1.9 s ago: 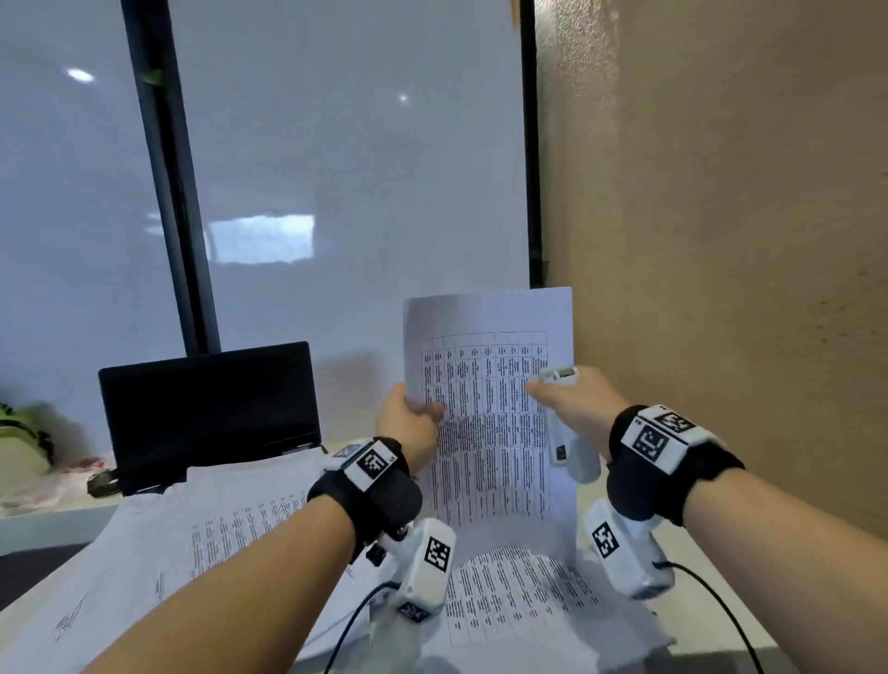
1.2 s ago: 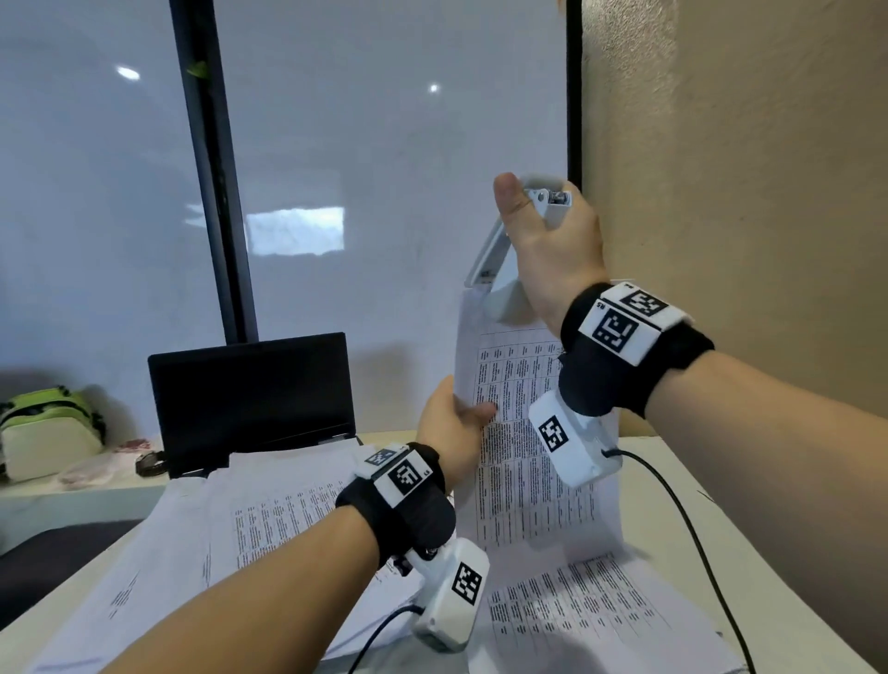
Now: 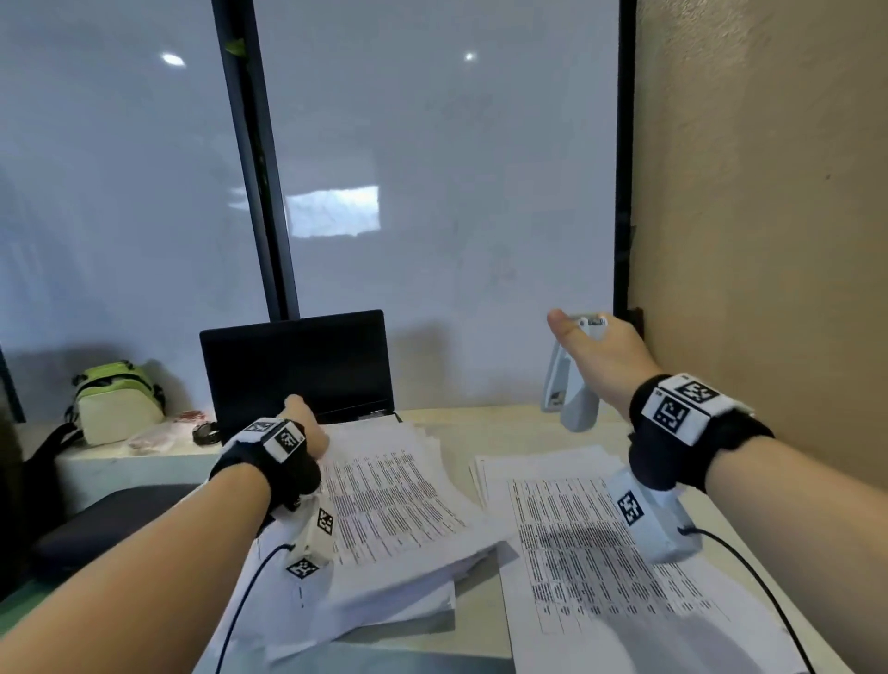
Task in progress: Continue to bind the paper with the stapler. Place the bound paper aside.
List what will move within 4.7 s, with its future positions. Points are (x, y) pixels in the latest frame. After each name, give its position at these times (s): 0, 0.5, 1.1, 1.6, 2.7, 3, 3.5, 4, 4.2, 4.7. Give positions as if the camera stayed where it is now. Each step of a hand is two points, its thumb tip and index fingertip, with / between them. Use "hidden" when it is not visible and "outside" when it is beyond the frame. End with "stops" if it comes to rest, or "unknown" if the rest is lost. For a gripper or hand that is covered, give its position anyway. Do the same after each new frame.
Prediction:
white stapler: (573, 375) (590, 463) (586, 463) (627, 448) (709, 256) (609, 193) (590, 199) (581, 274) (567, 358) (587, 449)
set of printed sheets: (388, 503) (358, 504) (358, 504) (358, 504) (358, 504) (358, 504) (358, 504) (358, 504) hidden hidden
set of printed sheets: (597, 553) (597, 553) (597, 553) (573, 517) (606, 399) (601, 408) (629, 414) (497, 436) (411, 485) (419, 487)
left hand: (322, 439)/(294, 412) (478, 478)/(477, 470) (498, 466)/(498, 459) (511, 452)/(510, 450) (520, 373)/(521, 363) (529, 371)/(526, 373) (543, 368)/(539, 367) (422, 387)/(428, 390) (347, 424)/(346, 422) (429, 453)/(430, 449)
right hand: (550, 303)/(557, 321) (552, 417)/(579, 404) (550, 432)/(565, 439) (612, 452)/(612, 439) (673, 264)/(687, 245) (584, 138)/(611, 138) (545, 139)/(567, 148) (570, 191)/(585, 200) (549, 285)/(556, 295) (544, 414)/(566, 412)

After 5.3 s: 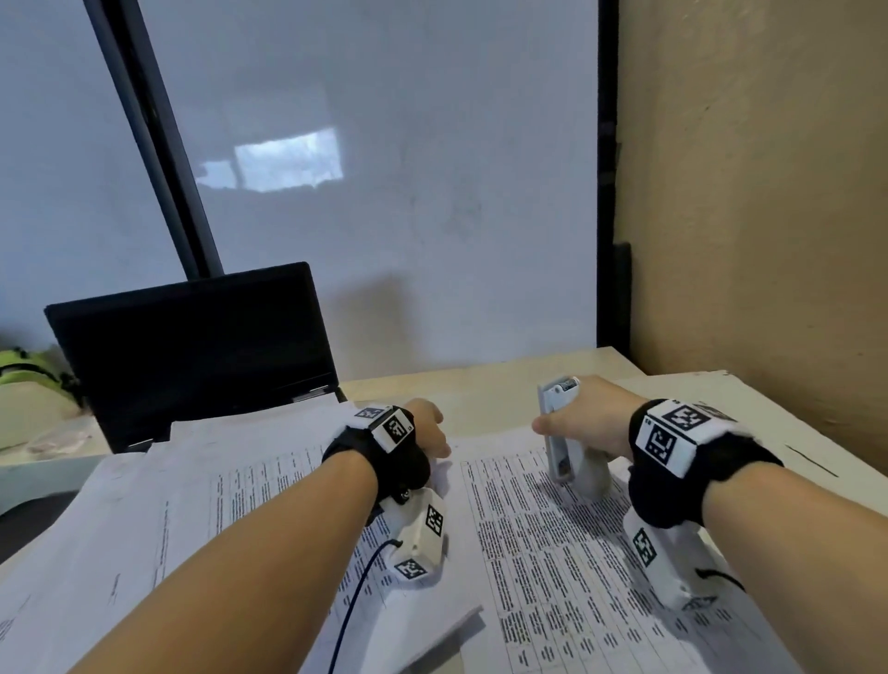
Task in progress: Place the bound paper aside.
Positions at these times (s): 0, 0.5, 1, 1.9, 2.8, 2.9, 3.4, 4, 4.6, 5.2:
white stapler: (569, 442) (566, 442) (561, 441) (559, 441) (560, 443) (568, 445) (680, 362) (777, 241) outside outside
set of printed sheets: (562, 556) (562, 556) (562, 556) (559, 552) (556, 549) (555, 549) (563, 441) (642, 434) hidden (485, 538)
left hand: (445, 446)/(433, 414) (451, 440)/(433, 416) (459, 458)/(437, 442) (461, 459)/(439, 412) (482, 479)/(488, 476) (482, 481)/(488, 474) (450, 376)/(452, 387) (439, 362)/(450, 346) (466, 364)/(466, 377) (354, 382)/(354, 382)
right hand: (533, 424)/(552, 420) (533, 424)/(553, 423) (530, 428)/(546, 427) (528, 428)/(546, 428) (529, 429)/(543, 430) (532, 430)/(547, 432) (608, 313)/(619, 312) (668, 211)/(696, 222) outside outside

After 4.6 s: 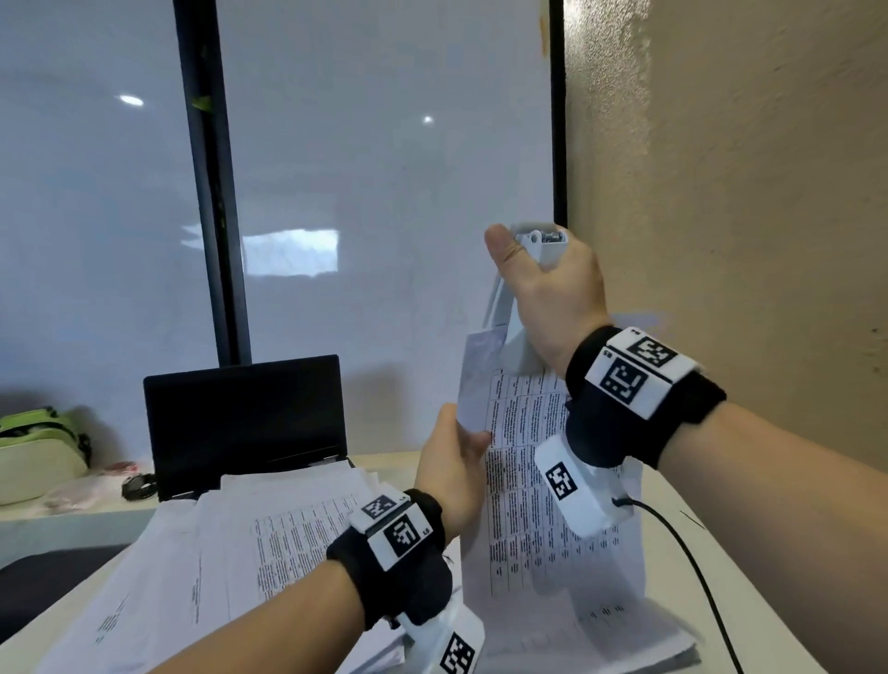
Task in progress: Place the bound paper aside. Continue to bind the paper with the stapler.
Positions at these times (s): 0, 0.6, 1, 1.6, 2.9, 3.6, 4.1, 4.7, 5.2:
white stapler: (522, 289) (527, 301) (489, 416) (540, 501) (545, 502) (596, 394) (611, 390) (520, 294) (504, 290)
set of printed sheets: (541, 472) (489, 484) (319, 572) (339, 540) stops
set of printed sheets: (590, 635) (590, 635) (590, 635) (590, 635) (526, 550) (518, 398) (542, 434) (538, 453) (535, 454)
left hand: (472, 430)/(473, 436) (399, 441)/(400, 440) (261, 490)/(241, 460) (424, 520)/(423, 512) (462, 516)/(462, 514) (457, 368)/(451, 350) (449, 431)/(462, 414) (473, 423)/(474, 415) (468, 429)/(471, 417)
right hand: (490, 225)/(507, 237) (517, 223)/(525, 239) (470, 346)/(475, 358) (502, 465)/(532, 447) (516, 487)/(533, 488) (593, 411)/(570, 386) (583, 410)/(597, 389) (489, 248)/(505, 271) (470, 250)/(492, 275)

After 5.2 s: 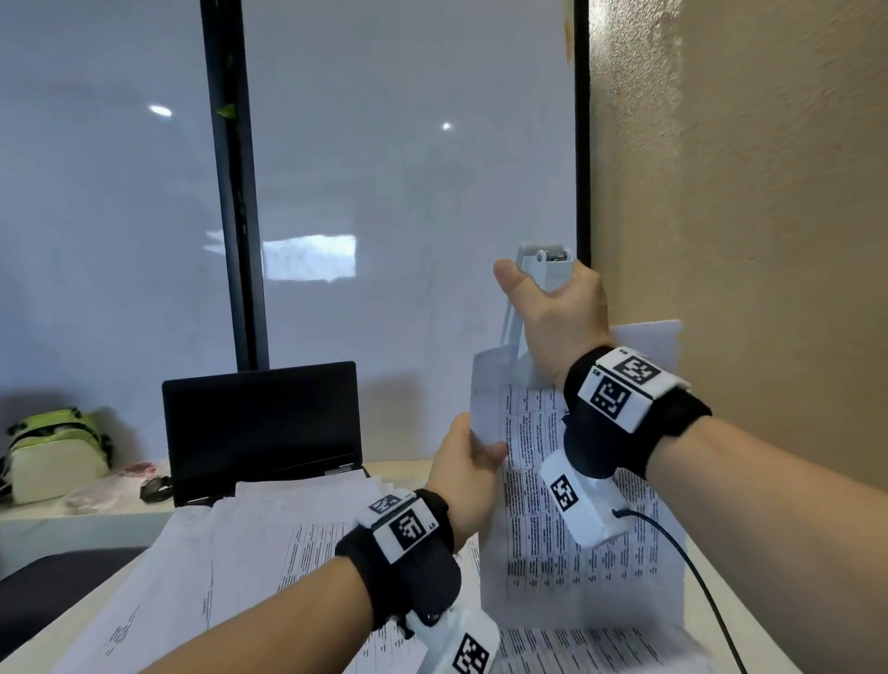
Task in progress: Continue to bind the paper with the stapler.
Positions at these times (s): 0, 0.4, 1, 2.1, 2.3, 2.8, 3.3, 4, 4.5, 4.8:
white stapler: (534, 299) (540, 369) (536, 497) (552, 517) (549, 515) (546, 516) (543, 513) (540, 511) (541, 512) (582, 510)
set of printed sheets: (569, 479) (457, 518) (379, 533) stops
set of printed sheets: (583, 650) (583, 650) (583, 650) (583, 650) (583, 650) (583, 650) (583, 650) (517, 522) (531, 543) (539, 527)
left hand: (490, 445)/(494, 432) (382, 438)/(382, 445) (351, 494)/(357, 476) (463, 520)/(452, 497) (459, 519)/(448, 501) (444, 510)/(452, 508) (446, 519)/(457, 512) (450, 518)/(451, 513) (477, 518)/(468, 526) (480, 489)/(469, 503)
right hand: (498, 256)/(521, 283) (518, 313)/(529, 326) (503, 457)/(519, 456) (529, 500)/(543, 506) (526, 501)/(541, 505) (521, 501)/(534, 506) (519, 499)/(529, 504) (516, 502)/(528, 507) (517, 502)/(530, 509) (545, 492)/(564, 504)

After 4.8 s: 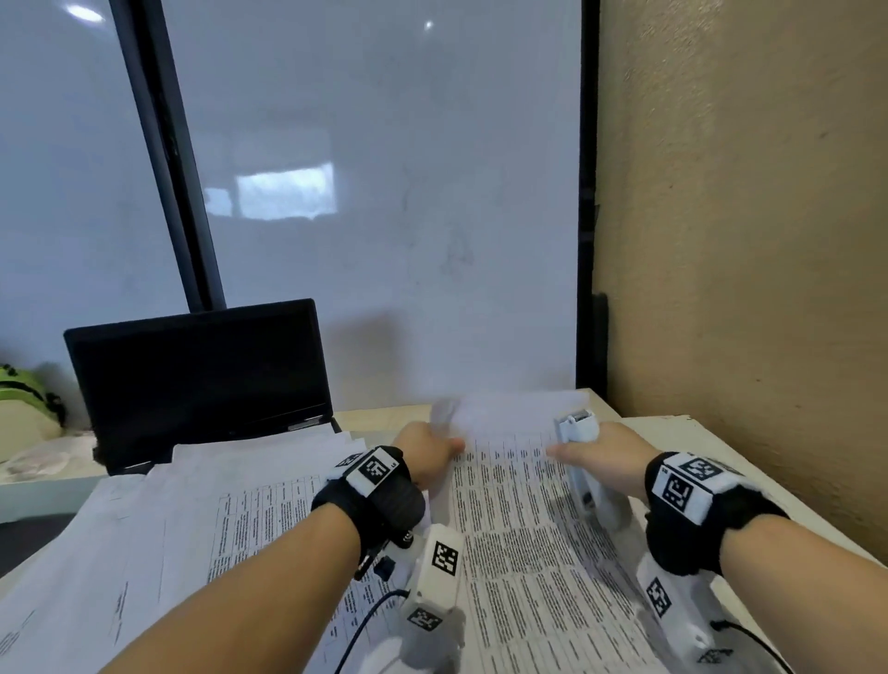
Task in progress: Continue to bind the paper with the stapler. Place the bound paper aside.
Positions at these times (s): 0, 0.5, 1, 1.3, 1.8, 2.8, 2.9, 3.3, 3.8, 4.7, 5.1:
white stapler: (588, 470) (663, 321) (699, 328) (678, 112) (627, 109) (523, 424) (534, 441) (572, 482) (563, 484) stops
set of printed sheets: (534, 535) (553, 401) (581, 419) (578, 424) (605, 431) (318, 595) stops
set of printed sheets: hidden outside outside outside outside outside outside outside outside (549, 569) (555, 562)
left hand: (462, 445)/(448, 463) (463, 284)/(456, 273) (485, 350)/(488, 336) (512, 344)/(515, 337) (517, 358)/(532, 333) (256, 440)/(255, 410) (298, 454)/(308, 437) (412, 534)/(432, 534) (436, 489)/(424, 497) (449, 457)/(453, 467) (473, 421)/(473, 448)
right hand: (541, 448)/(565, 463) (606, 298)/(626, 303) (637, 320)/(670, 312) (630, 57)/(649, 94) (560, 22)/(593, 98) (479, 378)/(500, 394) (487, 402)/(507, 410) (533, 451)/(546, 448) (533, 468)/(552, 466) stops

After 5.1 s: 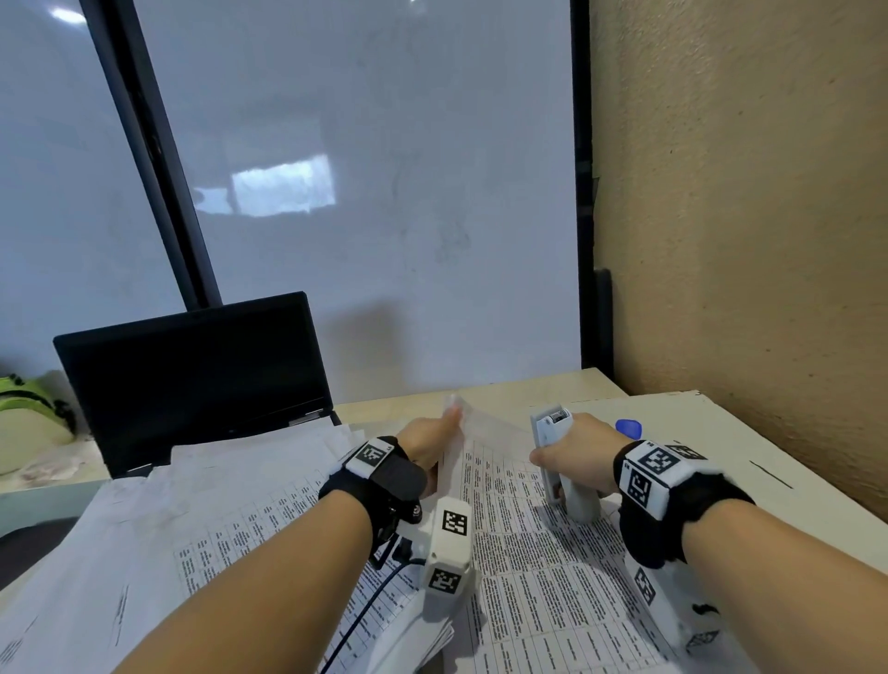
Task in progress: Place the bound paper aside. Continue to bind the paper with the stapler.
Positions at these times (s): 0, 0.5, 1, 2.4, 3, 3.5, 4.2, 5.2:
white stapler: (562, 464) (659, 428) (700, 325) (557, 87) (514, 120) (531, 102) (654, 401) hidden
set of printed sheets: (541, 556) (557, 506) (594, 376) (582, 414) (576, 414) (589, 405) (518, 554) (518, 554)
left hand: (469, 407)/(471, 435) (487, 401)/(477, 412) (500, 258)/(453, 258) (515, 325)/(512, 308) (514, 333)/(509, 295) (526, 331)/(518, 302) (423, 430)/(418, 394) (399, 469)/(425, 470)
right hand: (534, 452)/(548, 453) (612, 418)/(633, 418) (640, 303)/(647, 261) outside outside outside (586, 347)/(605, 346) (532, 460)/(534, 452)

